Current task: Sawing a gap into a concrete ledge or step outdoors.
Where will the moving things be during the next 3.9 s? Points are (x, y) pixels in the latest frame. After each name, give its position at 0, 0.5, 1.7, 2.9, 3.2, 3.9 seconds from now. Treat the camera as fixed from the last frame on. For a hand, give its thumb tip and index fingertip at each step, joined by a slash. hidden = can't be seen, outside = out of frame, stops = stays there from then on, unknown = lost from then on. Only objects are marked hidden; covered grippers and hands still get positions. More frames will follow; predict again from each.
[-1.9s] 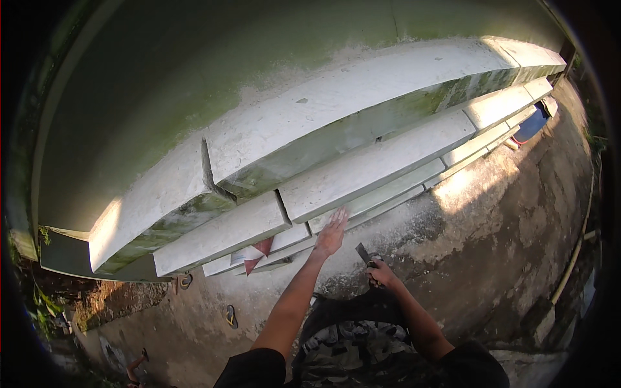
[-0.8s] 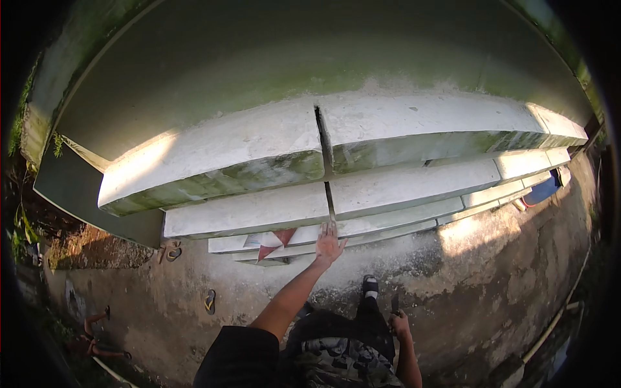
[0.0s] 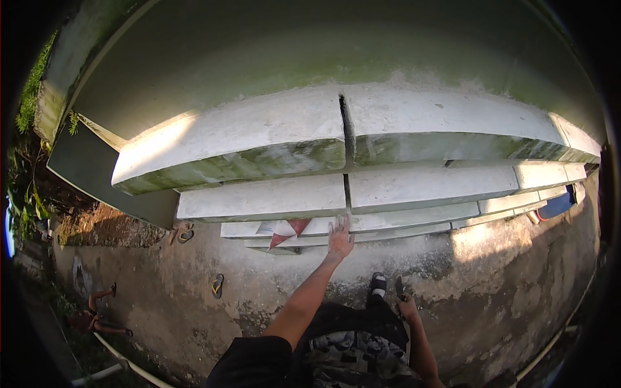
scraper with black and yellow handle: (401, 293) (388, 289) (376, 277) (368, 233) (365, 239) (365, 239)
left hand: (353, 234)/(345, 217) (364, 235)/(362, 219) (330, 224)/(313, 213) (358, 231)/(339, 223) (357, 233)/(339, 220) (354, 236)/(335, 222)
right hand: (395, 299)/(396, 300) (386, 288)/(386, 294) (374, 281)/(373, 279) (369, 242)/(366, 225) (364, 250)/(365, 230) (363, 247)/(362, 233)

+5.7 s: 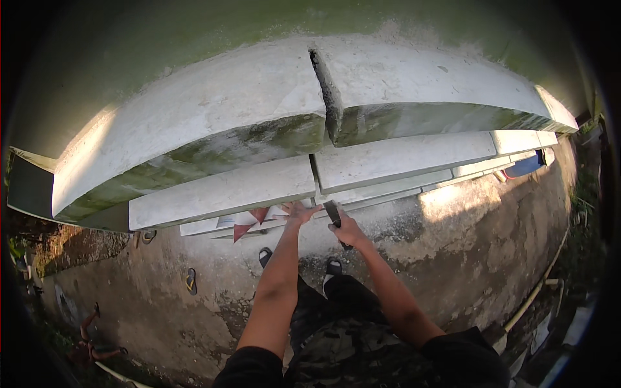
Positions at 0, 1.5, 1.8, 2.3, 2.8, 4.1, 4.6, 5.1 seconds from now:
scraper with black and yellow handle: (338, 224) (394, 269) (382, 258) (351, 220) (337, 223) stops
left hand: (322, 210)/(292, 195) (327, 210)/(315, 192) (324, 222)/(316, 202) (310, 230)/(313, 206) (312, 215)/(298, 199) (323, 203)/(312, 199) (324, 203)/(314, 203) (320, 201)/(310, 198)
right hand: (334, 227)/(339, 205) (389, 274)/(391, 267) (379, 258)/(379, 260) (346, 215)/(349, 219) (332, 212)/(332, 220) (328, 212)/(329, 221) (332, 212)/(333, 219) (327, 208)/(331, 217)

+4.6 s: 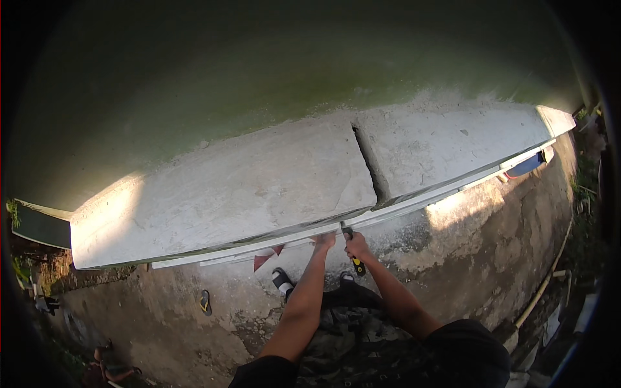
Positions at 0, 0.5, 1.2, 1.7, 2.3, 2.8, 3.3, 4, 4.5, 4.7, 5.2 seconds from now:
scraper with black and yellow handle: (352, 248) (351, 248) (345, 245) (345, 254) (331, 246) (338, 257) (333, 241) (324, 241) (325, 248) (331, 251) (334, 250)
left hand: (337, 225)/(326, 224) (333, 223)/(322, 220) (335, 224)/(320, 220) (334, 225)/(321, 226) (334, 224)/(311, 220) (338, 231)/(324, 231) (328, 221)/(313, 219) (321, 221)/(303, 215) (318, 220)/(296, 209) (332, 228)/(310, 216) (339, 227)/(316, 218)
right hand: (346, 234)/(347, 241) (341, 231)/(345, 239) (338, 223)/(336, 234) (340, 232)/(341, 243) (325, 224)/(329, 232) (341, 236)/(337, 249) (334, 228)/(331, 236) (327, 219)/(322, 228) (329, 224)/(324, 236) (337, 228)/(329, 240) (338, 229)/(337, 239)

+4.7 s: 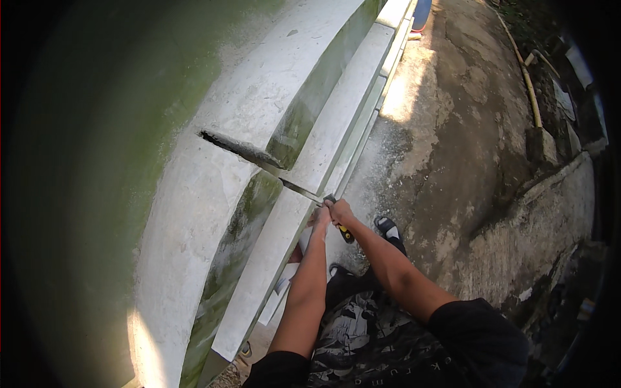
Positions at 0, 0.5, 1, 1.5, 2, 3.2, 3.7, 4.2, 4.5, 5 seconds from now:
scraper with black and yellow handle: (339, 219) (340, 217) (333, 206) (341, 218) (339, 208) (341, 215) (387, 226) (369, 207) (341, 191) (341, 191)
left hand: (323, 203)/(301, 211) (327, 197)/(306, 208) (320, 200)/(318, 212) (326, 199)/(304, 211) (325, 199)/(322, 213) (322, 199)/(310, 213) (318, 197)/(305, 210) (331, 203)/(306, 212) (335, 207)/(303, 214) (339, 205)/(310, 207)
right hand: (325, 200)/(329, 214) (326, 200)/(334, 207) (325, 204)/(334, 205) (323, 199)/(331, 211) (327, 196)/(335, 201) (324, 199)/(331, 208) (375, 222)/(378, 223) (369, 217)/(361, 201) (350, 197)/(331, 185) (343, 197)/(326, 187)

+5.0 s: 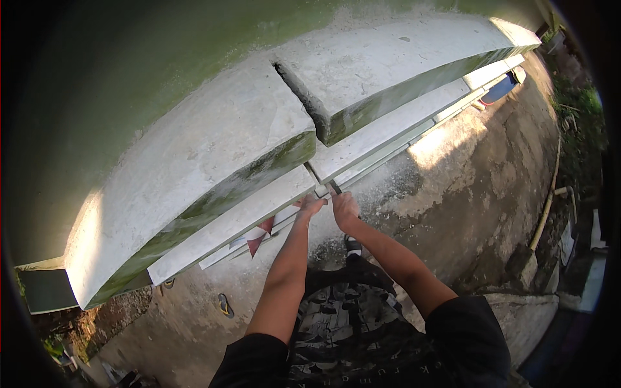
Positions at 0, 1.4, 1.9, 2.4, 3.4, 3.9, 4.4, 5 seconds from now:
left hand: (329, 203)/(303, 190) (329, 204)/(306, 189) (327, 205)/(307, 193) (325, 205)/(309, 196) (322, 207)/(304, 193) (322, 206)/(307, 188) (325, 206)/(309, 190) (314, 214)/(291, 198)
right hand: (336, 200)/(328, 182) (337, 213)/(329, 189) (330, 201)/(330, 194) (334, 199)/(336, 201) (335, 202)/(330, 188) (332, 196)/(335, 197) stops

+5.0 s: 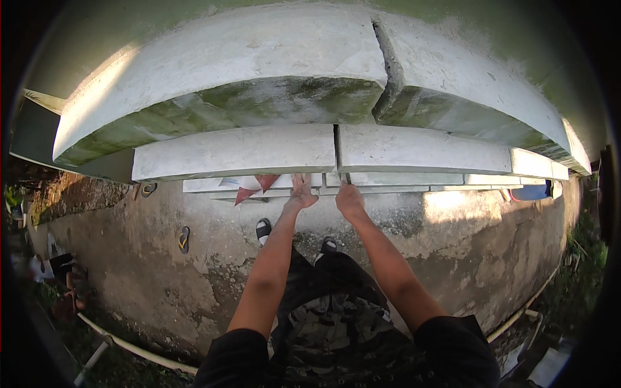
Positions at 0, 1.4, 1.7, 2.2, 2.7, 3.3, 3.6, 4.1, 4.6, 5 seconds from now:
scraper with black and yellow handle: (348, 181) (343, 207) (346, 197) (346, 195) (337, 196) stops
left hand: (316, 199)/(303, 173) (300, 209)/(302, 171) (302, 209)/(304, 170) (301, 210)/(304, 171) (297, 211)/(299, 172) unknown
right hand: (342, 189)/(342, 191) (338, 189)/(337, 201) (343, 177)/(341, 190) (341, 173)/(340, 185) (335, 175)/(334, 185) stops

